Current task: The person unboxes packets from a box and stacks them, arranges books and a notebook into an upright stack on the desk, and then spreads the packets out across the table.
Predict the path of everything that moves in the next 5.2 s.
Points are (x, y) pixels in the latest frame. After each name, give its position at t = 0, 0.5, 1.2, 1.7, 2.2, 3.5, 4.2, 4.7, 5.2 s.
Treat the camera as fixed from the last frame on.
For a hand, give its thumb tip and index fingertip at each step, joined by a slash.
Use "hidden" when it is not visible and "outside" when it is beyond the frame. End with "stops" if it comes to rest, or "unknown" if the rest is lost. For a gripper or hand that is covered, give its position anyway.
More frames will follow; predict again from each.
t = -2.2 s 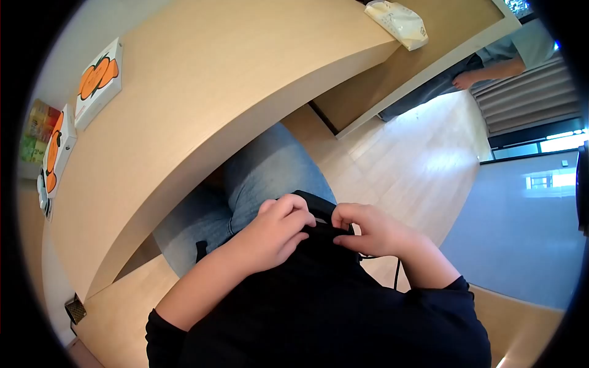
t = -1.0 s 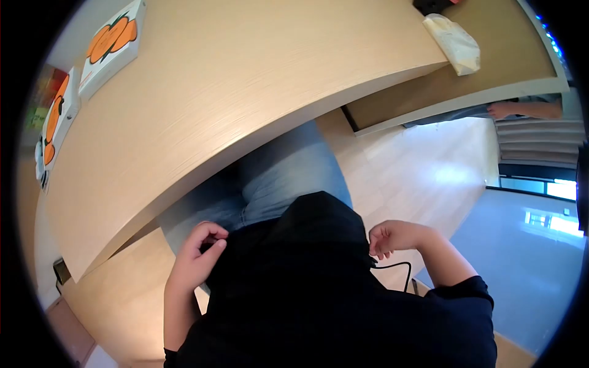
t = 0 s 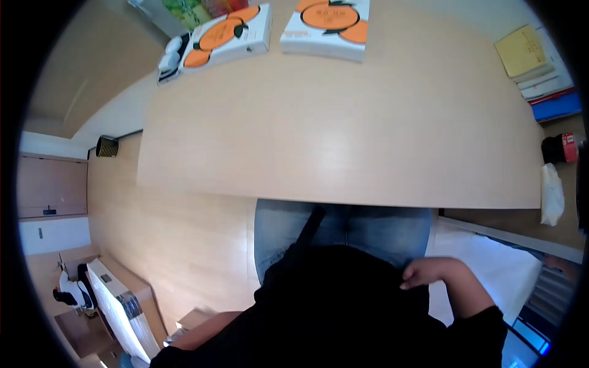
white box with orange fruit print: (328, 22) (328, 22) (329, 19) (337, 48) (361, 48) (421, 5) hidden (485, 6) (479, 31)
white box with orange fruit print: (225, 37) (225, 37) (225, 37) (225, 37) (225, 37) (225, 37) (224, 36) (271, 43) (282, 49)
left hand: (260, 330)/(261, 329) (271, 267)/(278, 261) (360, 57)/(340, 24) (333, 72)/(313, 19) (339, 84)/(365, 34) (310, 29)/(293, 3) (267, 44)/(227, 26) (309, 60)/(277, 30) (257, 37)/(236, 46)
right hand: (399, 290)/(416, 285) (406, 315)/(402, 317) (406, 63)/(393, 59) (384, 41)/(387, 35) (403, 20)/(396, 17) (438, 17)/(445, 10) unknown

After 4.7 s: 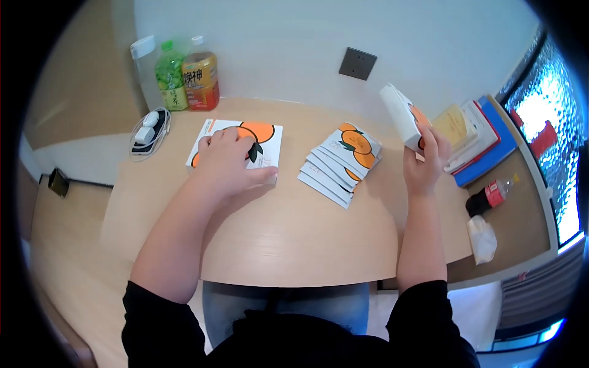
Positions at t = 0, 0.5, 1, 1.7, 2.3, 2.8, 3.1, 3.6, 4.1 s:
white box with orange fruit print: (407, 118) (402, 136) stops
white box with orange fruit print: (236, 149) (241, 152) (253, 165) (283, 143) (300, 149) (305, 156) (350, 129) (407, 115) (429, 120)
left hand: (267, 175)/(245, 142) (227, 143)/(207, 144) (231, 147)/(217, 138) (245, 128)/(235, 101) (258, 139)/(250, 118) (275, 145)/(270, 132) (295, 159)/(292, 129) (297, 163)/(297, 141) (301, 167)/(299, 146)
right hand: (413, 140)/(419, 125) (395, 150)/(396, 132) (282, 207)/(290, 183) (333, 157)/(333, 147) (355, 148)/(365, 144) (326, 185)/(316, 160) (372, 147)/(379, 128) (407, 126)/(415, 118) (435, 129)/(449, 120)

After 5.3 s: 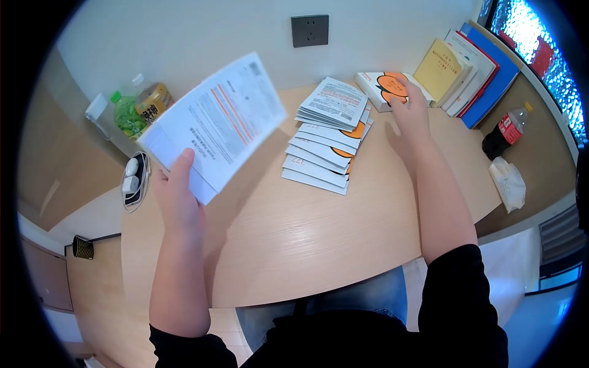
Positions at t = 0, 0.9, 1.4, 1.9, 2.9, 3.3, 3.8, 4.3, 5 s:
white box with orange fruit print: (392, 89) (396, 89) (398, 92) (397, 82) (204, 174) (209, 158) (195, 128) (188, 155) (158, 176)
white box with orange fruit print: (214, 127) (236, 158) (230, 183) (207, 166) (225, 221) (224, 198) (207, 166) (203, 197) (181, 216)
left hand: (190, 151)/(179, 133) (236, 182)/(232, 164) (211, 181)/(203, 168) (180, 174)/(168, 178) (182, 160)/(178, 156) (180, 146)/(187, 150) (201, 159)/(176, 138) (186, 215)/(162, 170) (163, 235)/(137, 197)
right hand: (391, 95)/(395, 82) (390, 106)/(396, 96) (388, 111)/(396, 105) (413, 93)/(412, 83) (243, 246)/(215, 220) (233, 206)/(227, 164) (211, 166)/(211, 129) (215, 203)/(199, 166) (195, 214)/(172, 185)

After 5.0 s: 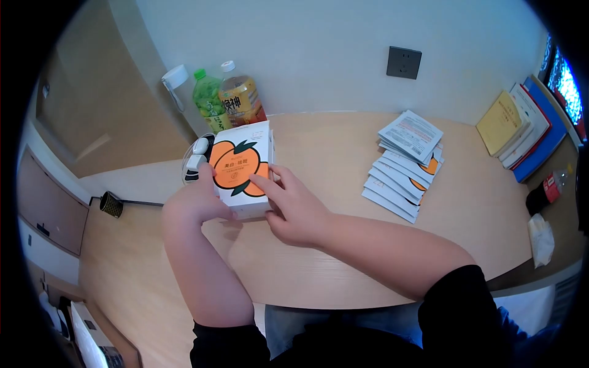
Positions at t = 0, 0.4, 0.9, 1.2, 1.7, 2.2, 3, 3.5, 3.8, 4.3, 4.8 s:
white box with orange fruit print: (239, 165) (233, 154) (233, 154) (227, 157) stops
white box with orange fruit print: (250, 208) (241, 193) (250, 176) stops
stack of orange-print packets: (401, 182) (401, 182) (401, 182) (401, 182) (401, 182) (401, 182) (401, 182) (405, 172) (407, 174) (402, 156) (399, 151)
stack of orange-print packets: (410, 136) (410, 136) (410, 136) (410, 136) (417, 138) (407, 129) (314, 129) (310, 135) stops
left hand: (233, 222)/(208, 178) (225, 207)/(203, 161) (241, 204)/(211, 142) (340, 199)/(330, 138) (403, 159)/(407, 128) (408, 149)/(398, 128) (315, 133)/(321, 136) (401, 221)/(392, 162) (401, 220)/(411, 175) (388, 192)/(405, 162) (375, 174)/(386, 160)
right hand: (273, 211)/(257, 178) (259, 199)/(246, 166) (275, 209)/(274, 164) (433, 156)/(432, 139) (442, 160)/(435, 158) (435, 163)/(423, 144) (437, 165)/(423, 153) (429, 164)/(432, 143) (424, 171)/(425, 153) (436, 147)/(431, 150) (435, 165)/(434, 139)

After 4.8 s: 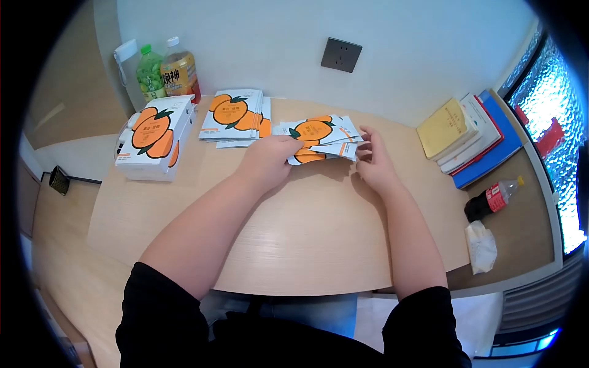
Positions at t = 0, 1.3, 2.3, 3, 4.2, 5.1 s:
stack of orange-print packets: (318, 139) (318, 148) (322, 146) (343, 139) (339, 161) (324, 162)
stack of orange-print packets: (235, 117) (235, 117) (235, 117) (245, 116) (322, 134) (315, 142)
left hand: (286, 158)/(300, 145) (290, 147)/(274, 120) (293, 150)/(284, 128) (236, 124)/(218, 109) (296, 168)/(293, 135) (307, 155)/(298, 137)
right hand: (357, 157)/(359, 132) (346, 156)/(351, 136) (332, 165)/(335, 148) (352, 151)/(355, 139) (373, 140)/(374, 133) (337, 160)/(343, 140)

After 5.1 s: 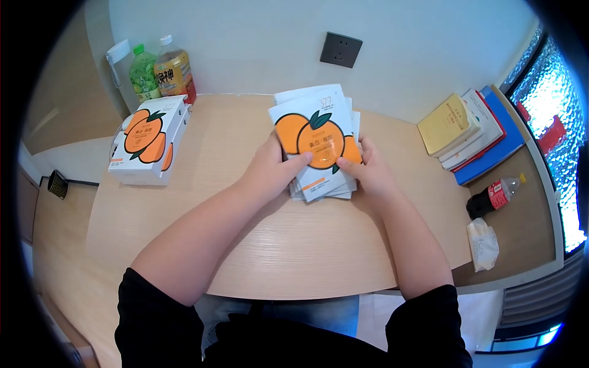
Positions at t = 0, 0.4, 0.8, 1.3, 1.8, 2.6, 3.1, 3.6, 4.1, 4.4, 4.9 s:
stack of orange-print packets: (324, 161) (329, 128) (330, 125) (331, 128) (330, 121) (325, 120) (328, 122) (333, 133) (337, 142) (338, 144) (338, 137)
stack of orange-print packets: (315, 141) (329, 155) (328, 149) (329, 151) (327, 142) (322, 145) (324, 147) (335, 155) (344, 159) (345, 164) (338, 159)
left hand: (306, 155)/(296, 136) (307, 169)/(290, 125) (301, 158)/(293, 120) (305, 165)/(287, 114) (297, 145)/(287, 109) (280, 108)/(283, 106) (285, 128)/(297, 117) (320, 182)/(298, 122) (329, 194)/(309, 141) (326, 191)/(303, 136) (321, 182)/(302, 135)
right hand: (337, 159)/(344, 138) (343, 162)/(358, 128) (336, 163)/(348, 130) (333, 168)/(345, 131) (337, 154)/(348, 125) (340, 156)/(352, 120) (341, 157)/(351, 124) (353, 160)/(358, 125) (392, 149)/(361, 127) (369, 167)/(354, 132) (338, 174)/(345, 143)

